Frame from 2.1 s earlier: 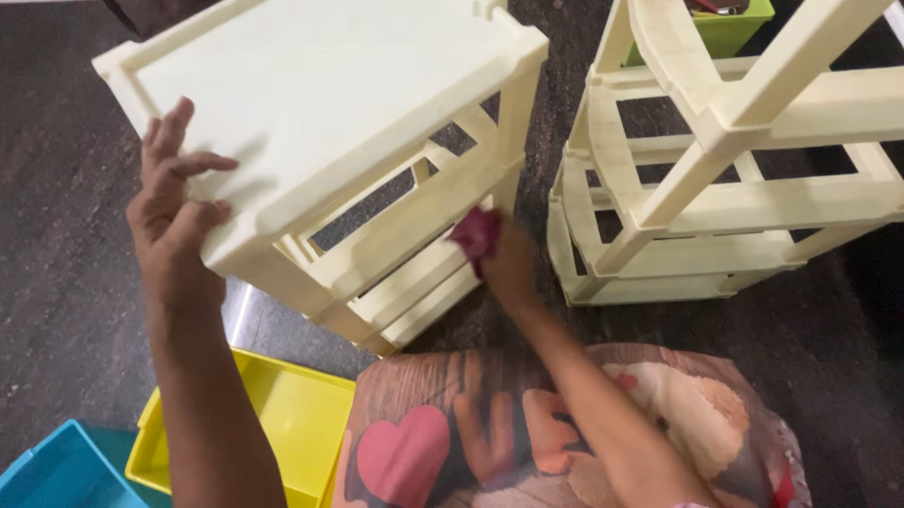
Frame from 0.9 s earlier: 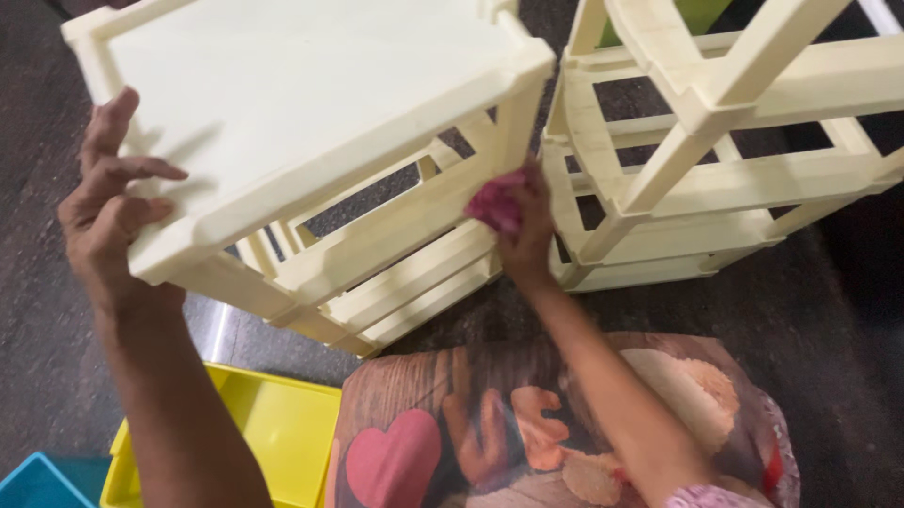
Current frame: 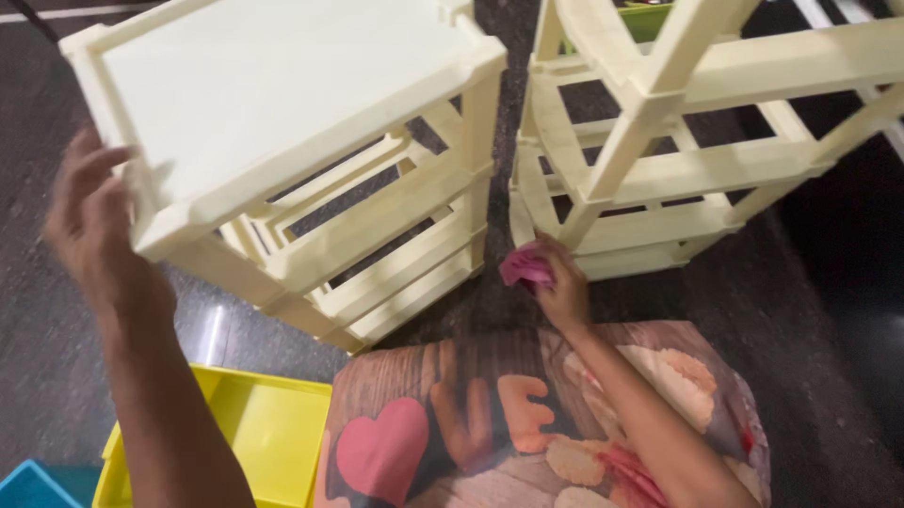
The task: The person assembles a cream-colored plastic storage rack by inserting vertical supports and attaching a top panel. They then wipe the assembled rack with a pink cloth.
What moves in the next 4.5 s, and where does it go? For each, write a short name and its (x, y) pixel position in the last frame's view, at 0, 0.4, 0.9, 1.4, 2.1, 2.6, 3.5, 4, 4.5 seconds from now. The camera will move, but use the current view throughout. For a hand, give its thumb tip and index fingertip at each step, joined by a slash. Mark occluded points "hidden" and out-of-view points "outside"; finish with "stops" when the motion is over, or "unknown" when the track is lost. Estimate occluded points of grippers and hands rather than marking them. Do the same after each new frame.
pink cloth: (527, 265) (637, 175) (596, 201) (567, 208) (602, 192) (621, 118) (823, 80) outside outside
taller cream plastic rack: (678, 134) (678, 134) (687, 136) (620, 140) (626, 136) (631, 114) (625, 113) (607, 115) (660, 92)
left hand: (126, 208)/(129, 173) (416, 240)/(397, 198) (366, 244)/(357, 194) (565, 167)/(498, 137) (562, 158)/(488, 125) (557, 169)/(484, 120) (561, 166)/(484, 122) (549, 167)/(465, 122) (672, 192)/(578, 165)
right hand: (544, 274)/(538, 250) (639, 172)/(645, 144) (585, 214)/(585, 185) (572, 222)/(581, 201) (598, 200)/(625, 192) (621, 118)/(639, 87) (837, 54)/(883, 8) unknown

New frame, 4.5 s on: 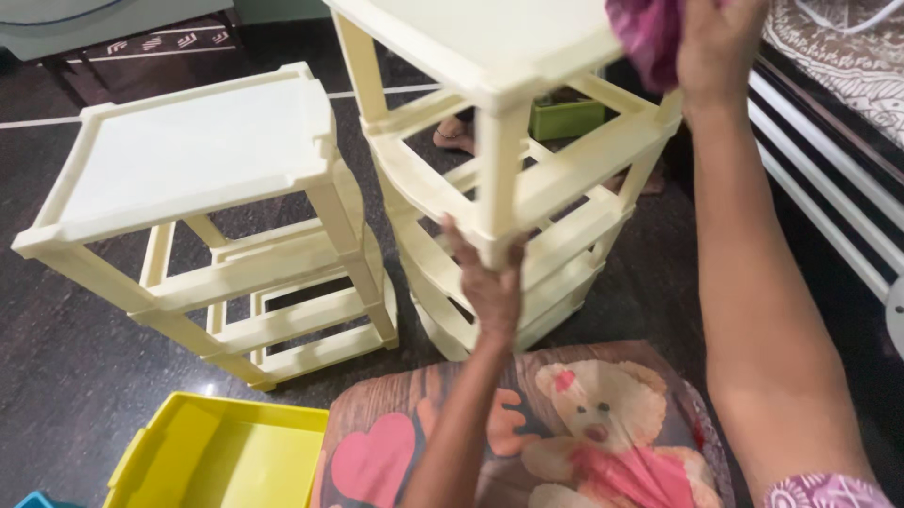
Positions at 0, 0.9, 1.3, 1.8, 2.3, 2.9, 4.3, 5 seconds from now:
pink cloth: (647, 35) (456, 186) (442, 262) (667, 209) (663, 211) (708, 145) (580, 303) (523, 315)
taller cream plastic rack: (516, 162) (534, 174) (524, 161) (512, 171) (506, 178) (519, 173) (518, 149) (529, 143)
left hand: (521, 241)/(441, 222) (576, 299)/(522, 254) (530, 275)/(522, 250) (449, 269)/(439, 257) (424, 267)/(419, 260) (388, 213)/(343, 172) (425, 160)/(396, 148) (457, 169)/(424, 160)
right hand: outside/(679, 2) (394, 184)/(398, 167) (456, 282)/(434, 248) (684, 190)/(692, 158) (676, 190)/(669, 179) (728, 97)/(719, 92) (569, 305)/(582, 302) (530, 312)/(537, 304)

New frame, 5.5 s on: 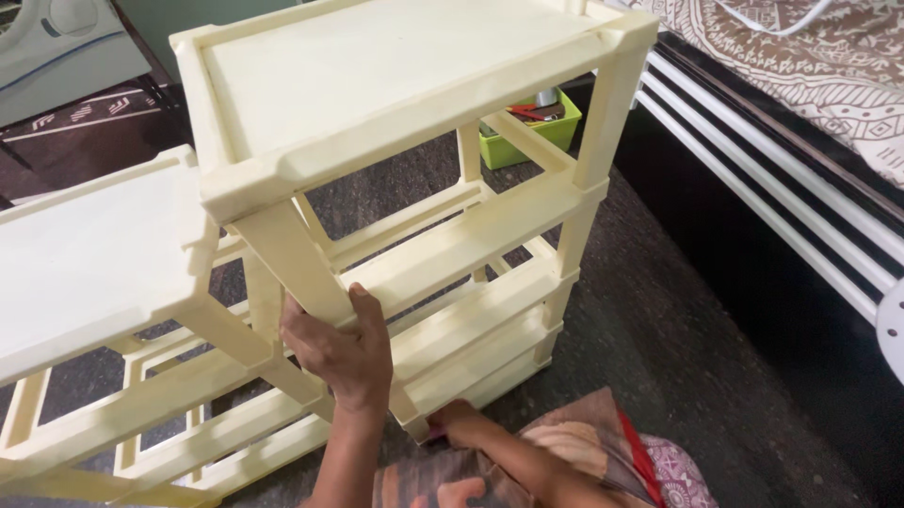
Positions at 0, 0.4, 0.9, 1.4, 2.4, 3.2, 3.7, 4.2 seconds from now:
pink cloth: (435, 422) (491, 402) (346, 281) (489, 340) (454, 363) (430, 257) (569, 118) (511, 267)
taller cream plastic rack: (431, 233) (431, 234) (447, 230) (435, 234) (393, 231) (393, 236) (380, 258) (348, 261)
left hand: (356, 289)/(294, 275) (357, 289)/(303, 280) (308, 316)/(339, 288) (385, 308)/(343, 300) (291, 260)/(280, 227) (360, 304)/(336, 284) (307, 307)/(284, 285) (231, 263)/(184, 258)
right hand: (431, 431)/(430, 421) (488, 393)/(487, 373) (345, 313)/(320, 273) (504, 350)/(484, 335) (415, 362)/(438, 318) (436, 313)/(428, 288) (510, 168)/(580, 87) (466, 280)/(497, 223)

